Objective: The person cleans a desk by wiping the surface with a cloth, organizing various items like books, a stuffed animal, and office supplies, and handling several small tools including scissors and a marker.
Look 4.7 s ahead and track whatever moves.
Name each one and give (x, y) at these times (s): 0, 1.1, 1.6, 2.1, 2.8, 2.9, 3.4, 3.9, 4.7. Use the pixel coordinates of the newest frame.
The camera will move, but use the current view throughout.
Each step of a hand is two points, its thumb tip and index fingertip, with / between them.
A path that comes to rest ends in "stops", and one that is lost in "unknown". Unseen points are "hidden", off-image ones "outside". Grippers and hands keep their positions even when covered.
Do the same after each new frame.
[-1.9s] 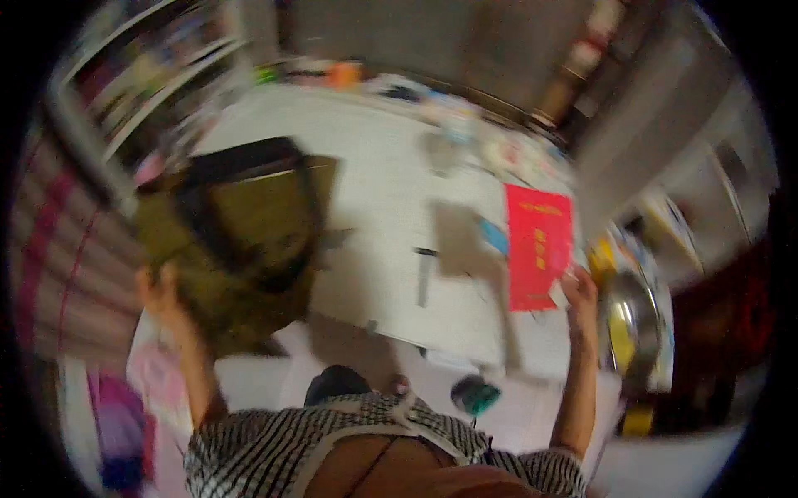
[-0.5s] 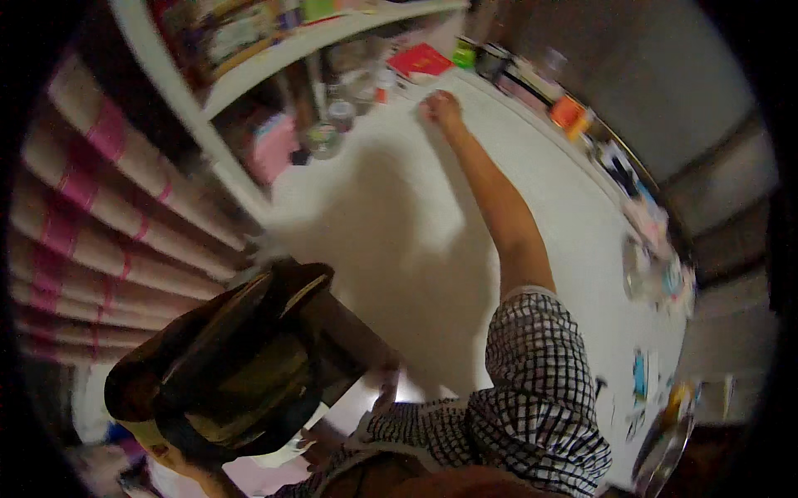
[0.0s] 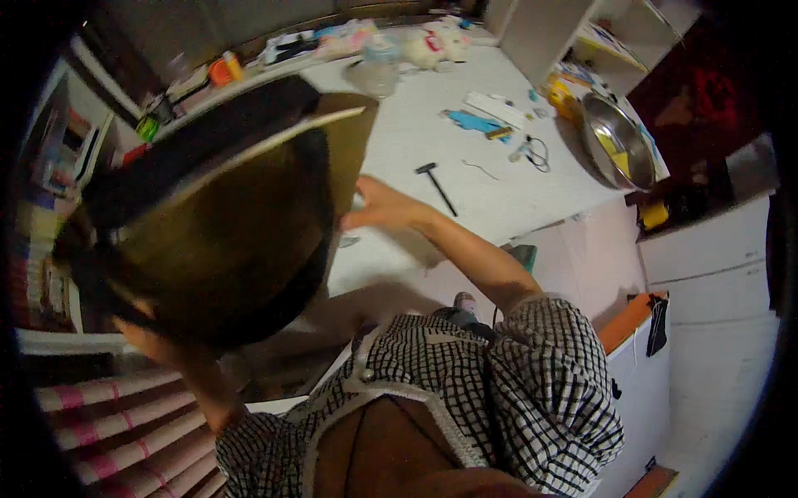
olive green tote bag: (224, 218) (442, 10) (452, 43) (417, 32) (420, 22) (438, 26) (432, 39) stops
yellow cleaning cloth: (615, 154) (615, 154) (530, 135) (530, 143) (519, 135) (517, 137) (543, 110) (538, 136) (581, 114)
left hand: (135, 292)/(125, 279) outside (462, 33)/(446, 14) (413, 17)/(376, 2) (437, 35)/(414, 10) (449, 36)/(425, 6) (527, 126)/(522, 112) (515, 149)/(520, 131) (568, 130)/(569, 116)
right hand: (341, 235)/(315, 178) (576, 216)/(579, 206) (530, 160)/(523, 141) (529, 148)/(520, 138) (528, 159)/(520, 138) (528, 160)/(521, 139) (534, 110)/(535, 95) (533, 141)/(524, 131) (566, 101)/(563, 95)

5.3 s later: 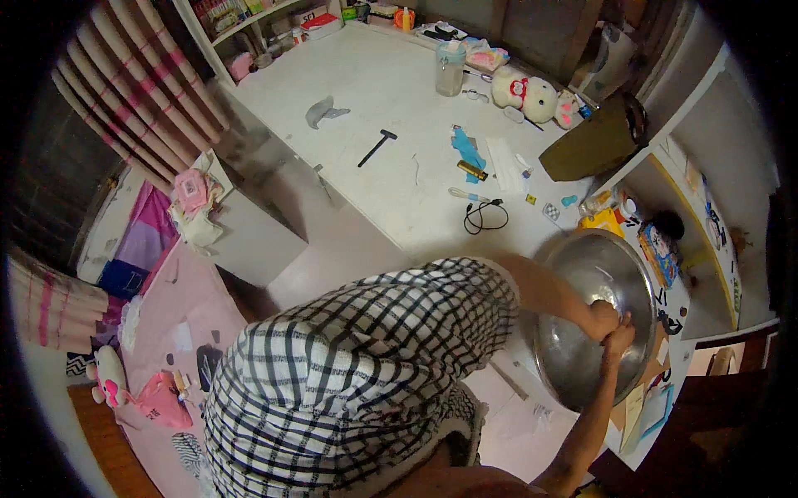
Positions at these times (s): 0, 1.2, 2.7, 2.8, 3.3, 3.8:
yellow cleaning cloth: hidden (269, 103) (262, 105) (270, 101) (257, 96) (260, 90)
left hand: (602, 337)/(621, 317) (254, 102)/(258, 105) (265, 111)/(268, 104) (267, 108)/(271, 97) (264, 91)/(257, 86) (268, 94)/(272, 84)
right hand: (626, 309)/(616, 320) (283, 101)/(282, 91) (295, 81)/(294, 82) (298, 83)/(297, 84) (292, 88)/(288, 88) (278, 67)/(271, 57)

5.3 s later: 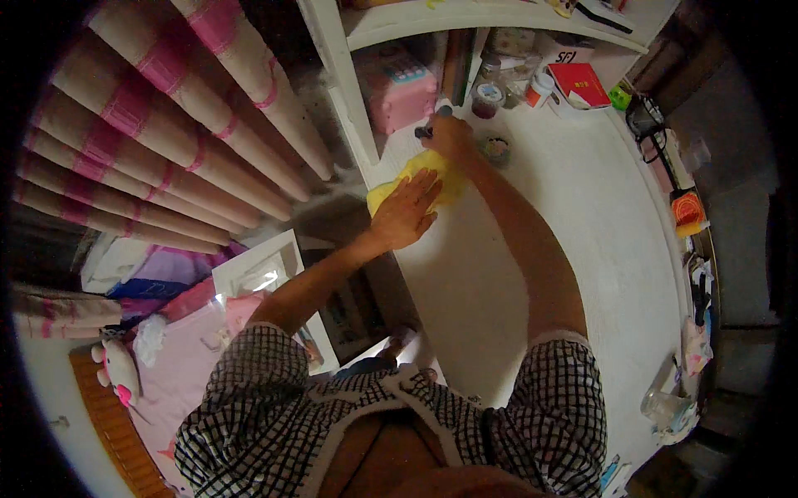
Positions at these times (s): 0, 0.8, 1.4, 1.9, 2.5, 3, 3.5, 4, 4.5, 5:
yellow cleaning cloth: (418, 183) (418, 184) (413, 185) (401, 155) (432, 184) (432, 203) (458, 156) (469, 145) (469, 149) (494, 136)
round clear tub with green label: (495, 149) (495, 149) (495, 149) (503, 169) (480, 123) (443, 122) stops
clear jar with purple contents: (486, 100) (486, 100) (486, 100) (486, 100) (486, 100) (487, 93) (551, 162) (577, 179) (585, 193) (585, 193)
small round greenish jar: (511, 96) (511, 96) (511, 96) (511, 96) (511, 96) (511, 96) (511, 96) (511, 96) (551, 122) (588, 134)
white pill bottle with orange label: (539, 90) (539, 90) (539, 90) (539, 90) (539, 90) (539, 90) (539, 90) (539, 90) (539, 90) (569, 119)
left hand: (434, 213)/(442, 181) (430, 215)/(438, 184) (437, 215)/(446, 183) (447, 148)/(441, 121) (496, 193)/(505, 174) (496, 219)/(506, 196) (496, 143)/(482, 117) (512, 150)/(513, 126) (517, 141)/(511, 114) (533, 150)/(540, 132)
right hand: (424, 134)/(436, 124) (383, 52)/(390, 31) (394, 72)/(389, 51) (491, 185)/(499, 151) (469, 134)/(482, 100) (462, 103)/(477, 72) (537, 167)/(552, 140) (559, 181)/(575, 150) (538, 137)/(547, 112) (572, 141)/(590, 125)

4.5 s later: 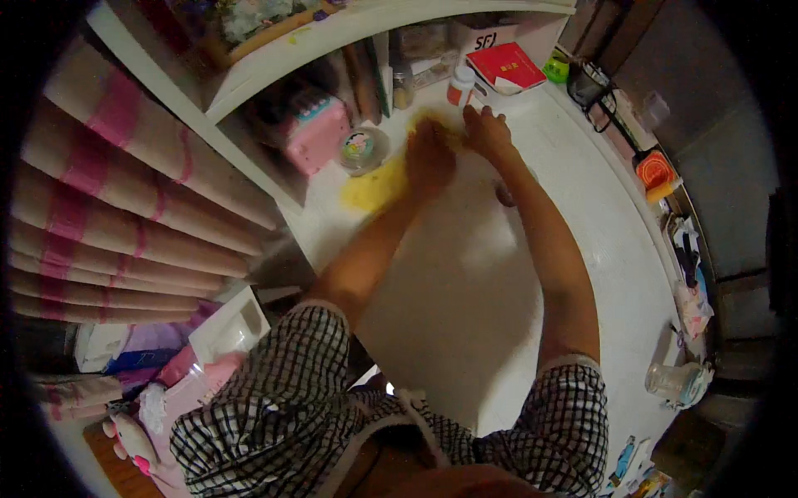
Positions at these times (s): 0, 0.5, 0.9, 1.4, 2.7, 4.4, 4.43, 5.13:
yellow cleaning cloth: (397, 168) (419, 148) (405, 199) (418, 200) (411, 234) (405, 236) (417, 238) (448, 141)
clear jar with purple contents: (506, 193) (506, 193) (506, 193) (506, 193) (400, 114) (354, 122) stops
small round greenish jar: (471, 120) (506, 124) (427, 124) (411, 121) hidden hidden hidden hidden
white pill bottle with orange label: (460, 86) (490, 111) (509, 159) (509, 138) (443, 89) stops
left hand: (445, 147)/(433, 120) (464, 152)/(468, 131) (474, 196)/(477, 169) (466, 208)/(469, 175) (455, 254)/(467, 219) (452, 248)/(464, 226) (455, 250)/(468, 228) (490, 134)/(488, 113)
right hand: (466, 137)/(469, 108) (497, 134)/(513, 111) (417, 131)/(434, 102) (498, 145)/(506, 116) (404, 123)/(410, 85) (453, 163)/(462, 144) (471, 163)/(477, 147) (625, 296)/(626, 294)

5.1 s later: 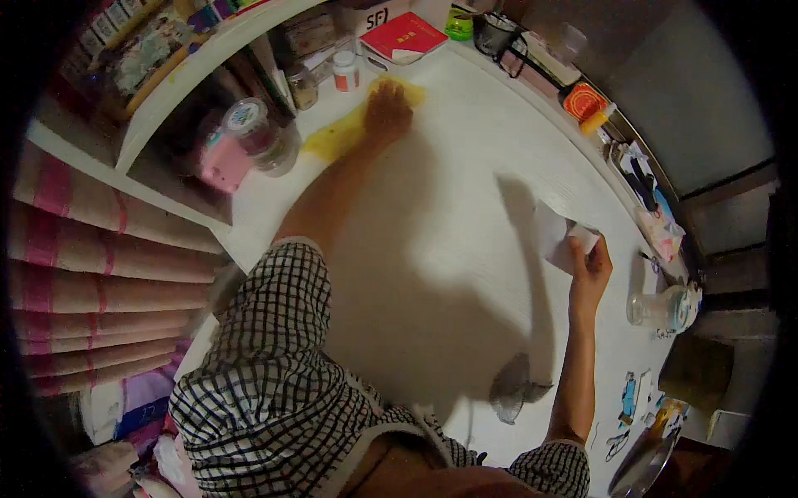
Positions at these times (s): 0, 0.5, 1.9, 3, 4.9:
yellow cleaning cloth: (364, 122) (458, 191) (413, 141) (451, 101) (479, 144)
white sheet of paper: (561, 237) (579, 272) (552, 238) (570, 257) (631, 388)
left hand: (405, 105)/(398, 85) (497, 211)/(507, 188) (422, 154)/(438, 133) (494, 99)/(492, 80) (488, 145)/(486, 126)
right hand: (575, 235)/(577, 232) (596, 264)/(595, 256) (560, 130)/(561, 125) (551, 292)/(555, 280) (642, 408)/(638, 397)

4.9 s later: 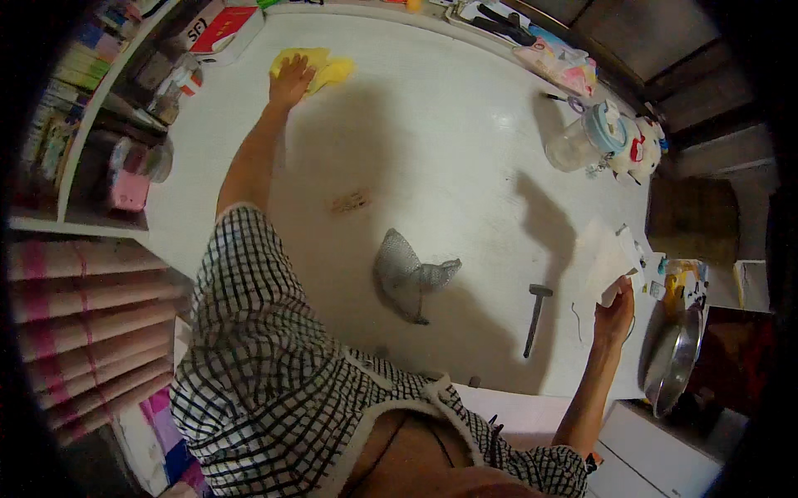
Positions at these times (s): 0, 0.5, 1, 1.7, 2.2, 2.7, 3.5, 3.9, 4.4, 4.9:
yellow cleaning cloth: (312, 68) (508, 209) (510, 341) (510, 341) (510, 341) (523, 221) (297, 146) (298, 160) (397, 111) (313, 183)
white sheet of paper: (603, 259) (550, 195) (602, 285) (556, 362) (582, 283) (594, 320) (583, 338) stops
small printed packet: (349, 202) (349, 202) (349, 202) (349, 202) (349, 202) (349, 202) (349, 202) (391, 223) hidden hidden
crumpled gray mesh piece: (410, 274) (410, 274) (410, 274) (410, 274) (410, 274) (410, 274) (458, 282) (489, 314) (489, 314) (473, 340)
left hand: (321, 65)/(316, 51) (499, 226)/(509, 195) (565, 275)/(545, 288) (529, 275)/(533, 284) (501, 240)/(509, 241) (514, 246)/(535, 228) (317, 153)/(311, 121) (307, 177)/(295, 143) (408, 127)/(400, 101) (316, 195)/(319, 167)
right hand: (630, 281)/(620, 270) (602, 232)/(600, 221) (568, 342)/(571, 334) (598, 331)/(597, 345) (587, 285)/(595, 283) (612, 298)/(624, 288) (457, 262)/(454, 239) (417, 226)/(412, 212) (579, 278)/(597, 258) (503, 313)/(502, 302)

